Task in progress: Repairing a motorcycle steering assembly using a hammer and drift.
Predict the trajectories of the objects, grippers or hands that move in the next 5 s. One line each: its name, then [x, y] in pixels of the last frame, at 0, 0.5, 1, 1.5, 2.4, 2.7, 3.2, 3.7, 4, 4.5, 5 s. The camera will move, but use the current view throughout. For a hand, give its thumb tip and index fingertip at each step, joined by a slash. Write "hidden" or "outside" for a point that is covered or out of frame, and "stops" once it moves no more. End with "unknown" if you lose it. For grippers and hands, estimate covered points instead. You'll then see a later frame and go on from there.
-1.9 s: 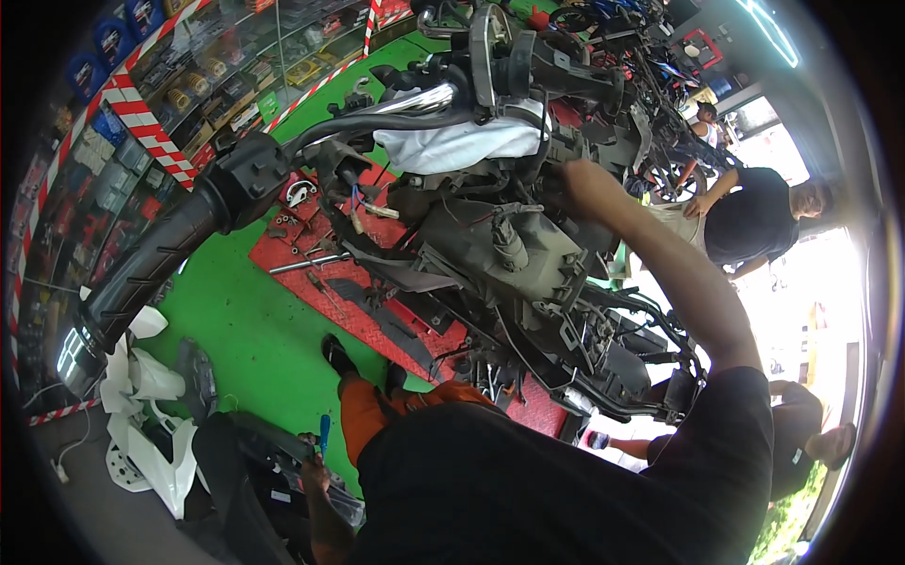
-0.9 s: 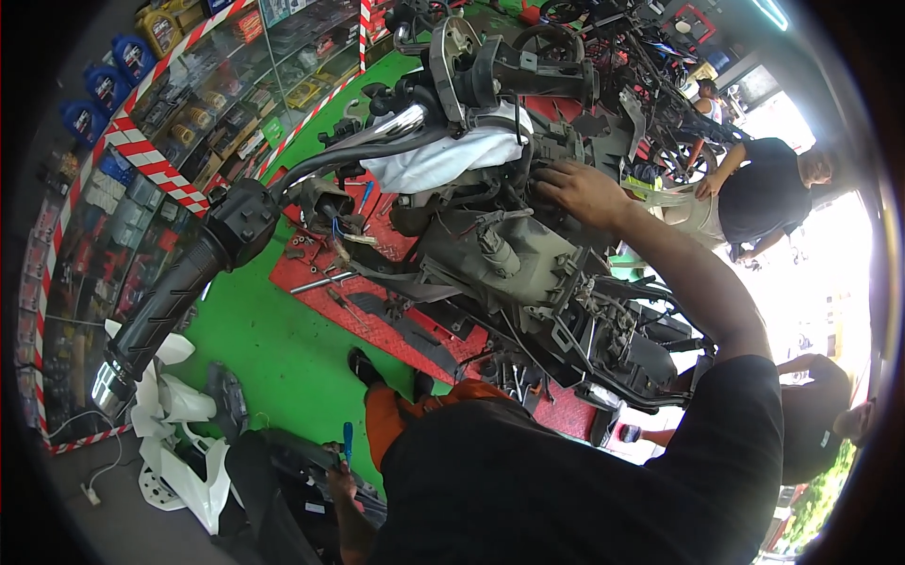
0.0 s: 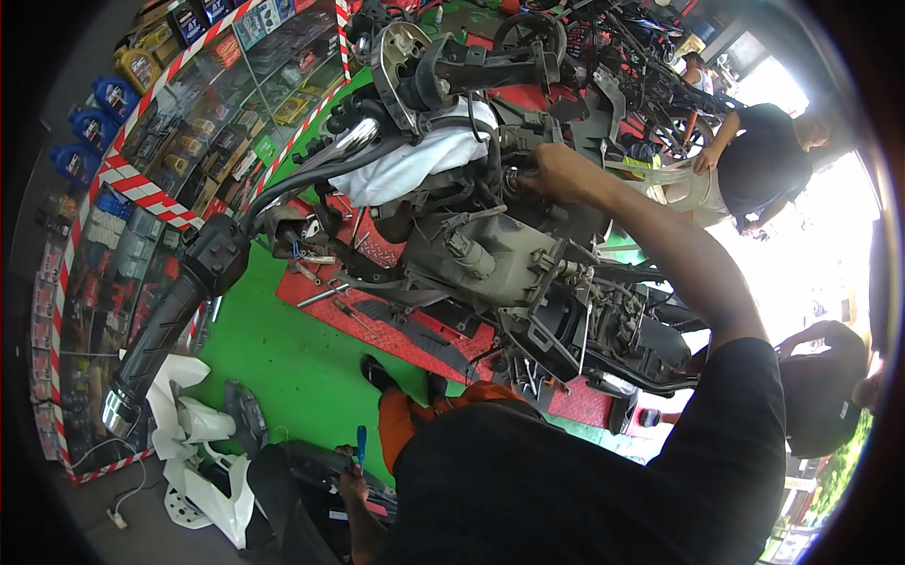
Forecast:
right hand: [530, 187]/[526, 167] [521, 189]/[515, 163] [524, 189]/[524, 165] [529, 196]/[520, 169] [531, 186]/[535, 171] [532, 177]/[535, 163] [524, 163]/[538, 167] [526, 169]/[537, 165] [522, 190]/[520, 162] [527, 195]/[516, 162] [523, 183]/[532, 166]

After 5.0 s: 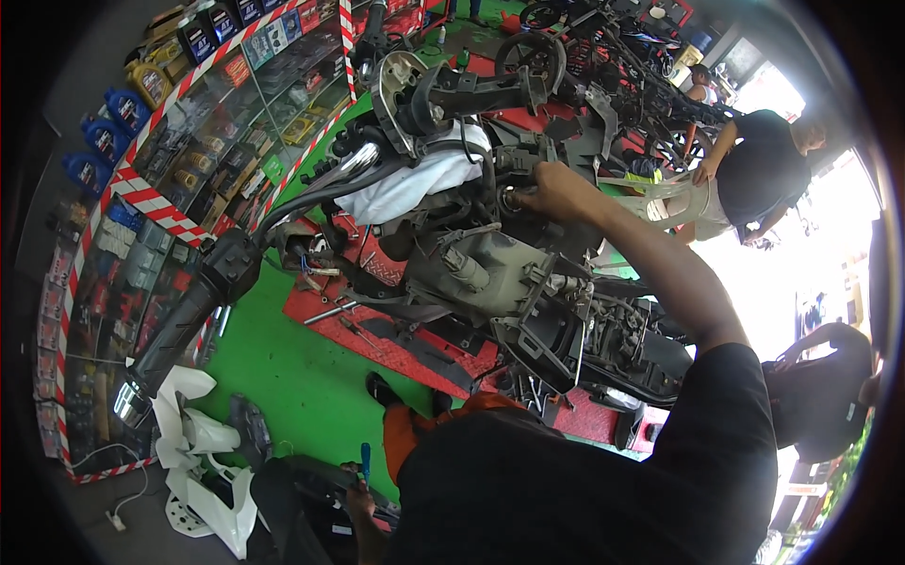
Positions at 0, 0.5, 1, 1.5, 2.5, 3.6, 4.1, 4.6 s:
blue-handled screwdriver (drift): [366, 472] [359, 471] [358, 472] [366, 472] [412, 477] [368, 468] stops
ball-peen hammer: [352, 475] [346, 473] [346, 476] [356, 475] [404, 482] [353, 470] [357, 475] [351, 470]
steering stem lock nut: [515, 198] [512, 198] [511, 195] hidden hidden [522, 197] [522, 195] [528, 164]
left hand: [363, 480]/[362, 487] [357, 478]/[357, 484] [358, 482]/[353, 489] [366, 480]/[366, 489] [415, 485]/[421, 495] [363, 475]/[359, 483] [367, 479]/[365, 489] [360, 474]/[359, 483]
right hand: [521, 201]/[529, 185] [520, 210]/[522, 187] [519, 212]/[516, 184] [516, 190]/[516, 176] [559, 150]/[551, 140] [520, 203]/[519, 178] [520, 209]/[522, 190] [511, 172]/[519, 171]

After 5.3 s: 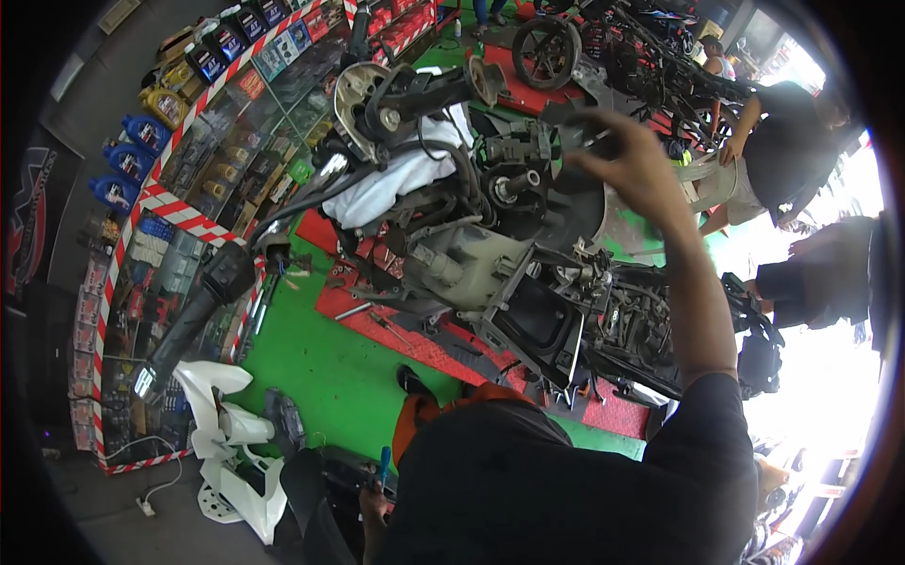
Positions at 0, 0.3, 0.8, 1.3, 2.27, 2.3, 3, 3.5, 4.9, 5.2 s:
blue-handled screwdriver (drift): [383, 472] [371, 469] [328, 420] [338, 417] [326, 401] [325, 399] [440, 433] [529, 449] [557, 464] [555, 459]
ball-peen hammer: [372, 477] [359, 474] [317, 424] [330, 423] [314, 404] [312, 402] [405, 415] [491, 432] [527, 440] [525, 436]
steering stem lock nut: [577, 144] [674, 253] [367, 384] [379, 327] hidden hidden hidden hidden hidden hidden
left hand: [378, 479]/[374, 482] [367, 477]/[362, 481] [324, 432]/[327, 441] [334, 428]/[339, 435] [314, 416]/[316, 415] [313, 415]/[314, 413] [393, 425]/[396, 405] [356, 245]/[360, 256] [425, 154]/[433, 149] [415, 143]/[421, 141]
right hand: [576, 159]/[571, 128] [687, 228]/[667, 220] [365, 380]/[365, 381] [376, 335]/[381, 334] [316, 384]/[317, 387] [316, 382]/[315, 383] [428, 439]/[426, 414] [518, 450]/[525, 439] [545, 457]/[554, 460] [541, 455]/[552, 453]

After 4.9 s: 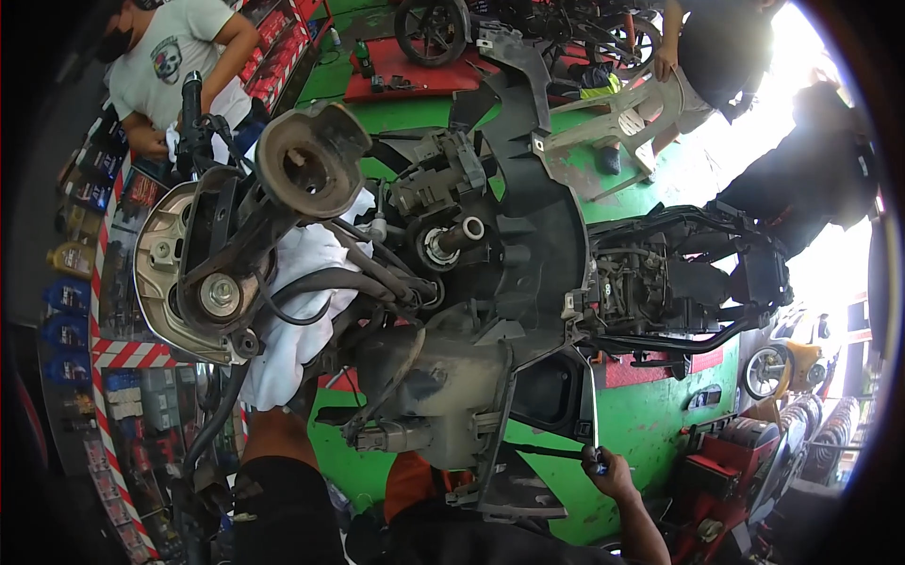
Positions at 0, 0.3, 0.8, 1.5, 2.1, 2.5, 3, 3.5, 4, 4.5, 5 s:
blue-handled screwdriver (drift): [601, 465] [597, 461] [599, 461] [602, 460] [604, 452] [599, 457] [474, 476] hidden [139, 505] [352, 427] [343, 434]
ball-peen hammer: [563, 453] [559, 450] [588, 456] hidden hidden [562, 451] [423, 474] [371, 496] [361, 490] [345, 539] [339, 541]
left hand: [318, 246]/[326, 229] [302, 232]/[310, 220] [275, 244]/[290, 247] [263, 275]/[275, 279] [278, 277]/[289, 281] [292, 298]/[298, 299] [429, 489]/[413, 472] [380, 510]/[372, 506] [386, 499]/[382, 498] [373, 529]/[352, 513] [361, 533]/[329, 514]
right hand: [587, 464]/[597, 461] [582, 463]/[591, 455] [585, 461]/[595, 456] [588, 460]/[597, 457] [591, 452]/[601, 450] [583, 463]/[587, 446] [468, 490]/[459, 463] unknown

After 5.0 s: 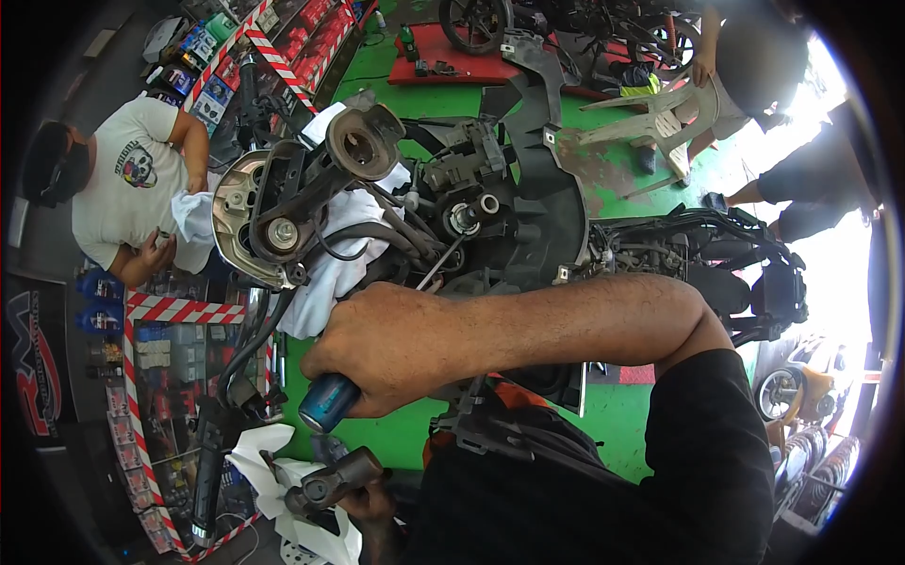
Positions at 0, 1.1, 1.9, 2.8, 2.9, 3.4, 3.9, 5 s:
blue-handled screwdriver (drift): [363, 360] [370, 355] [376, 353] [379, 353] [382, 358] [363, 345] [369, 345] [376, 353]
ball-peen hammer: [342, 482] [255, 519] [334, 532] [298, 505] [300, 488] [265, 485] [275, 480] [313, 488]
left hand: [364, 475]/[338, 456] [278, 537]/[270, 501] outside/[303, 539] [341, 508]/[311, 478] [335, 502]/[303, 470] [312, 495]/[280, 465] [316, 494]/[292, 458] [328, 507]/[308, 479]
right hand: [350, 407]/[342, 381] [357, 401]/[355, 379] [368, 394]/[353, 372] [371, 399]/[351, 375] [373, 399]/[352, 376] [343, 371]/[323, 333] [355, 385]/[337, 361] [362, 392]/[356, 370]

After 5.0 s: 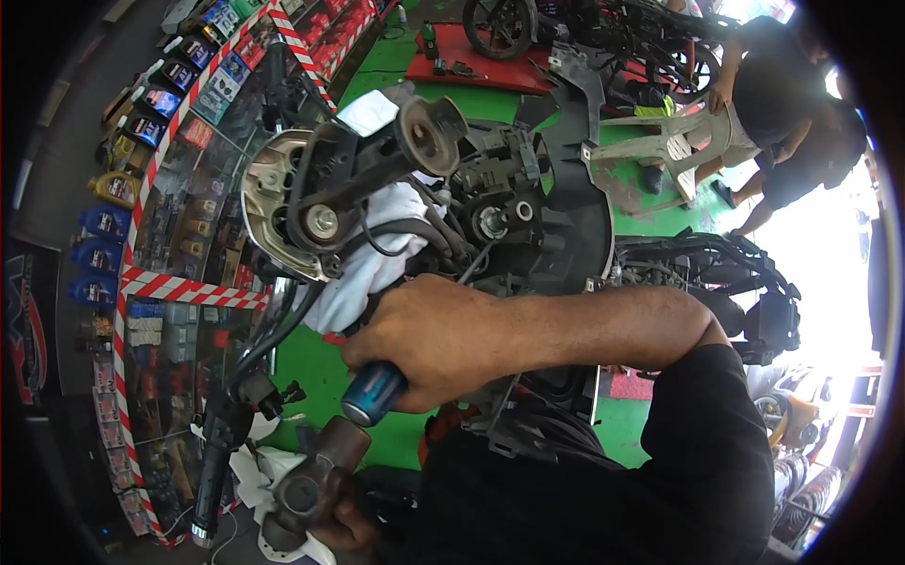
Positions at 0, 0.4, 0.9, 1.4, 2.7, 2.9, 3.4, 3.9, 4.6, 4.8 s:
blue-handled screwdriver (drift): [404, 353] [404, 364] [395, 353] [393, 351] [401, 349] [414, 338] [415, 359] [436, 375] [441, 375] [445, 373]
ball-peen hammer: [318, 487] [306, 492] [285, 475] [297, 520] [335, 467] [338, 481] [288, 502] [350, 515] [358, 516] [367, 519]
left hand: [334, 508]/[312, 477] [331, 507]/[306, 475] [316, 491]/[275, 456] [286, 542]/[302, 510] [339, 493]/[327, 469] [341, 484]/[334, 464] [321, 501]/[314, 476] [356, 511]/[360, 495] [372, 508]/[380, 503] [366, 525]/[373, 513]
right hand: [387, 392]/[381, 369] [391, 398]/[382, 377] [375, 390]/[375, 370] [372, 387]/[371, 365] [384, 388]/[384, 364] [393, 382]/[390, 358] [401, 404]/[399, 382] [428, 417]/[426, 393] [439, 418]/[434, 396] [441, 420]/[438, 397]

